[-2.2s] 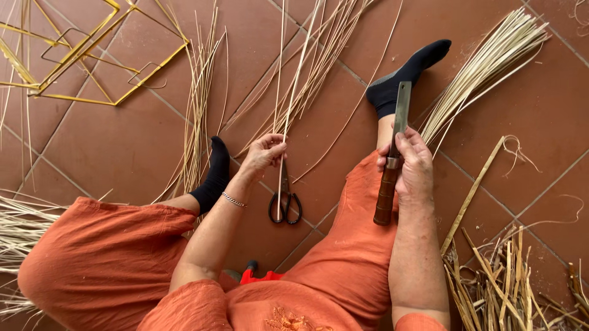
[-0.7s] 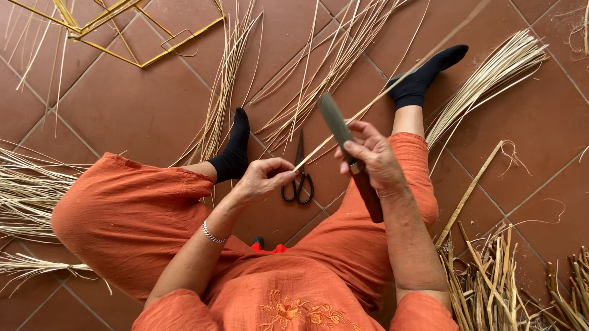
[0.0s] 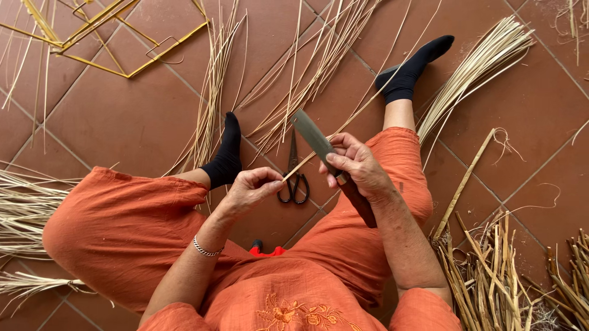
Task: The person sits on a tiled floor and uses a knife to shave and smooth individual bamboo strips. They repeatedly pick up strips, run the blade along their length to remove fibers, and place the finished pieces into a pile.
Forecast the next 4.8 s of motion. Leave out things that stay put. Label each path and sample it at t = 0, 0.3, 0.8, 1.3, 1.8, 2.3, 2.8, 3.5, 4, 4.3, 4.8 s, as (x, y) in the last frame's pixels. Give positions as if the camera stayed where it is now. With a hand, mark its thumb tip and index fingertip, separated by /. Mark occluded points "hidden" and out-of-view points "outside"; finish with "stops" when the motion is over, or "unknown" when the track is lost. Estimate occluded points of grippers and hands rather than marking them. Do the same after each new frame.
knife with wooden handle: (337, 169) (346, 163) (352, 163) (351, 165) (395, 146) (341, 182) (360, 165) (347, 179) (366, 165) (371, 162) (391, 149)
thin bamboo strip: (373, 99) (380, 100) (388, 100) (368, 119) (391, 119) (334, 131) (391, 104) (393, 115) (390, 122) (398, 117) (396, 123)
left hand: (280, 185)/(284, 182) (279, 189)/(281, 189) (278, 190)/(282, 186) (286, 191)/(290, 190) (278, 192)/(281, 190) (295, 179)/(300, 178) (285, 192)/(290, 189) (287, 199)/(293, 198) (279, 205)/(286, 203) (278, 208)/(283, 205) (264, 213)/(269, 210)
right hand: (331, 153)/(326, 145) (343, 150)/(339, 138) (349, 148)/(346, 137) (349, 150)/(346, 140) (396, 128)/(396, 118) (335, 168)/(326, 151) (357, 149)/(352, 135) (344, 165)/(342, 161) (365, 150)/(367, 146) (370, 147)/(370, 143) (391, 132)/(392, 127)

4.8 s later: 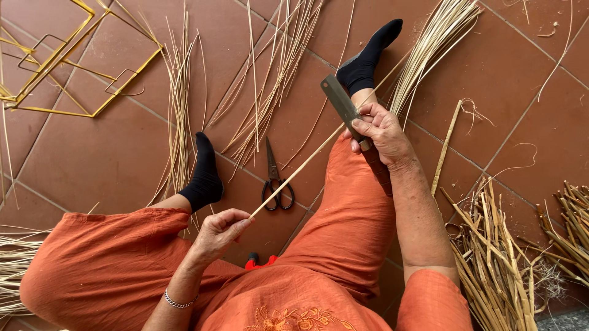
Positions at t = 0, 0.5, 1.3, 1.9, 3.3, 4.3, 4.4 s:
knife with wooden handle: (359, 136) (346, 149) (328, 168) (361, 143) (324, 176) (314, 186) (315, 186)
thin bamboo strip: (359, 110) (356, 101) (359, 105) (397, 95) (315, 129) (303, 118) (302, 118)
left hand: (249, 221)/(254, 218) (273, 196)/(274, 190) (270, 195)/(276, 194) (259, 198)/(264, 197) (279, 185)/(286, 187) stops
right hand: (356, 120)/(356, 115) (345, 132)/(344, 122) (323, 154)/(317, 148) (358, 128)/(354, 123) (317, 163)/(309, 146) (310, 169)/(296, 146) (312, 170)/(298, 145)

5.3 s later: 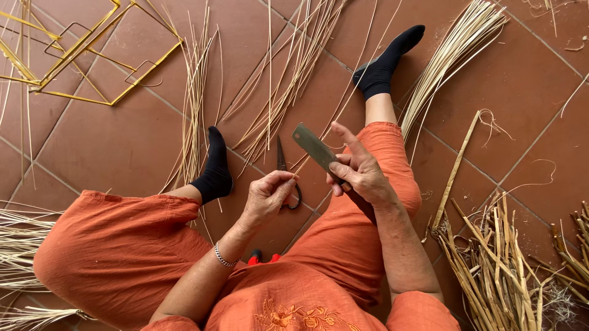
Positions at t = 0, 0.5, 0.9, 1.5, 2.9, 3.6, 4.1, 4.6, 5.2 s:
knife with wooden handle: (339, 175) (344, 152) (412, 148) (398, 152) (389, 142) (388, 144) (384, 155) (384, 162) (384, 157)
thin bamboo strip: (348, 101) (359, 99) (351, 79) (356, 65) (343, 73) stops
thin bamboo strip: hidden hidden hidden hidden hidden (301, 55) (312, 54) (301, 57) (179, 124)
left hand: (293, 182)/(296, 180) (291, 182)/(293, 178) (289, 168)/(295, 164) (321, 136)/(321, 128) (285, 99)/(282, 100) (294, 100)/(294, 103) (294, 114)/(298, 111) (260, 163)/(260, 159) (163, 191)/(165, 187)
right hand: (334, 165)/(337, 125) (341, 148)/(342, 125) (430, 133)/(447, 115) (413, 131)/(423, 111) (397, 126)/(399, 106) (397, 129)/(399, 110) (393, 134)/(393, 120) (395, 141)/(394, 130) (388, 138)/(387, 127)

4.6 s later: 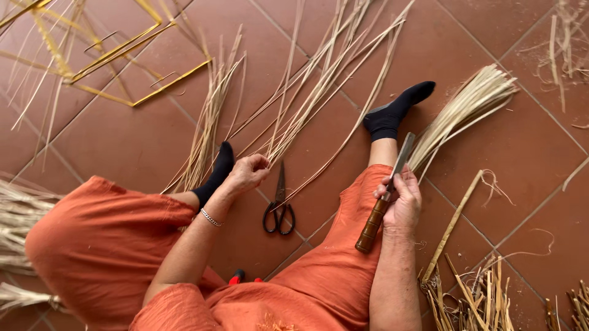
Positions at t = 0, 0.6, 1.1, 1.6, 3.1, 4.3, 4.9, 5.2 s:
knife with wooden handle: (387, 193) (387, 189) (386, 185) (389, 201) (375, 197) (365, 188) (348, 234) (346, 239)
thin bamboo strip: (327, 83) (200, 120) (185, 130) (196, 170) hidden hidden hidden hidden
thin curved bamboo strip: hidden hidden hidden hidden hidden (289, 84) (290, 110) (292, 116)
left hand: (269, 171)/(269, 167) (170, 180)/(172, 176) (126, 175)/(130, 176) (170, 226)/(178, 219) (202, 177)/(189, 162) (287, 140)/(296, 139) (326, 169)/(325, 163) (336, 178)/(337, 176)
right hand: (400, 175)/(400, 165) (393, 171)/(395, 161) (392, 166)/(392, 158) (391, 178)/(388, 176) (381, 176)/(380, 166) (372, 164)/(366, 151) (364, 218)/(351, 186) (356, 226)/(358, 189)

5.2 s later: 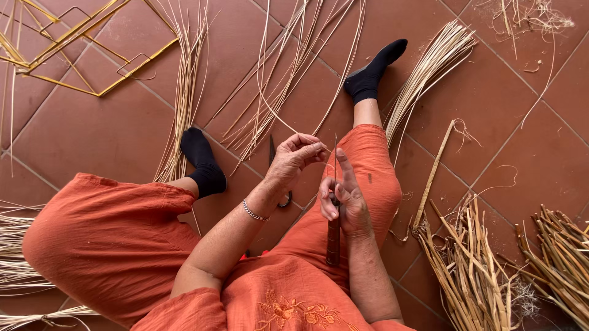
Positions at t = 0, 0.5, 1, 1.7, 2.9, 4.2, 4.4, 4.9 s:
knife with wooden handle: (334, 200) (328, 198) (337, 188) (327, 188) (394, 171) (359, 156) (356, 163) (337, 170)
thin curved bamboo strip: (260, 83) (250, 84) (279, 86) (297, 104) (313, 98) (342, 94) stops
long thin bamboo strip: hidden hidden hidden hidden hidden (251, 63) (248, 61) (290, 64)
left hand: (316, 143)/(316, 141) (295, 133)/(307, 135) (307, 154)/(311, 158) (313, 197)/(311, 190) (301, 133)/(300, 134) (237, 113)/(228, 109) (235, 113)/(229, 105) (270, 136)/(271, 137)
right hand: (342, 185)/(339, 150) (330, 181)/(334, 151) (345, 160)/(341, 144) (313, 174)/(329, 149) (412, 147)/(403, 130) (365, 136)/(365, 127) (358, 142)/(359, 129) (333, 150)/(329, 128)

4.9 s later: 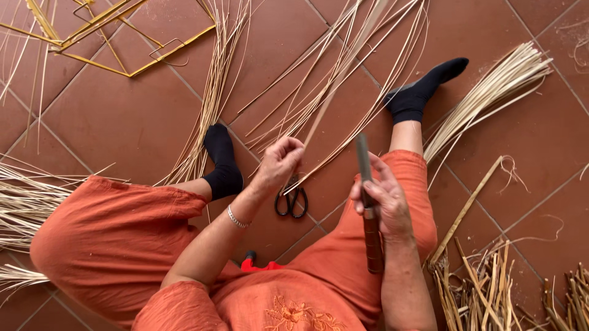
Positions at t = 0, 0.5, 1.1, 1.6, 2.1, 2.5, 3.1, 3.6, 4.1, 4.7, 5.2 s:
knife with wooden handle: (369, 204) (341, 231) (320, 246) (334, 236) (328, 242) (346, 233) (391, 222) (418, 220) (444, 218) (431, 218) (454, 228)
long thin bamboo strip: (336, 78) (418, 130) (411, 148) (432, 142) (446, 152) (439, 156) (449, 174) (461, 180) (471, 187) (516, 198) (407, 194)
left hand: (301, 151)/(303, 151) (294, 217)/(298, 212) (292, 220)/(299, 218) (289, 227)/(295, 225) (285, 227)/(290, 225) (281, 229)/(287, 227) (261, 229)/(266, 231) (256, 220)/(261, 221) (256, 212)/(259, 214) (337, 201)/(341, 185) (325, 189)/(325, 187)
right hand: (369, 183)/(368, 156) (335, 210)/(331, 186) (312, 228)/(310, 214) (328, 218)/(327, 207) (318, 225)/(317, 212) (342, 213)/(343, 205) (392, 201)/(394, 192) (419, 198)/(424, 193) (452, 197)/(456, 193) (440, 199)/(449, 195) (464, 209)/(471, 203)

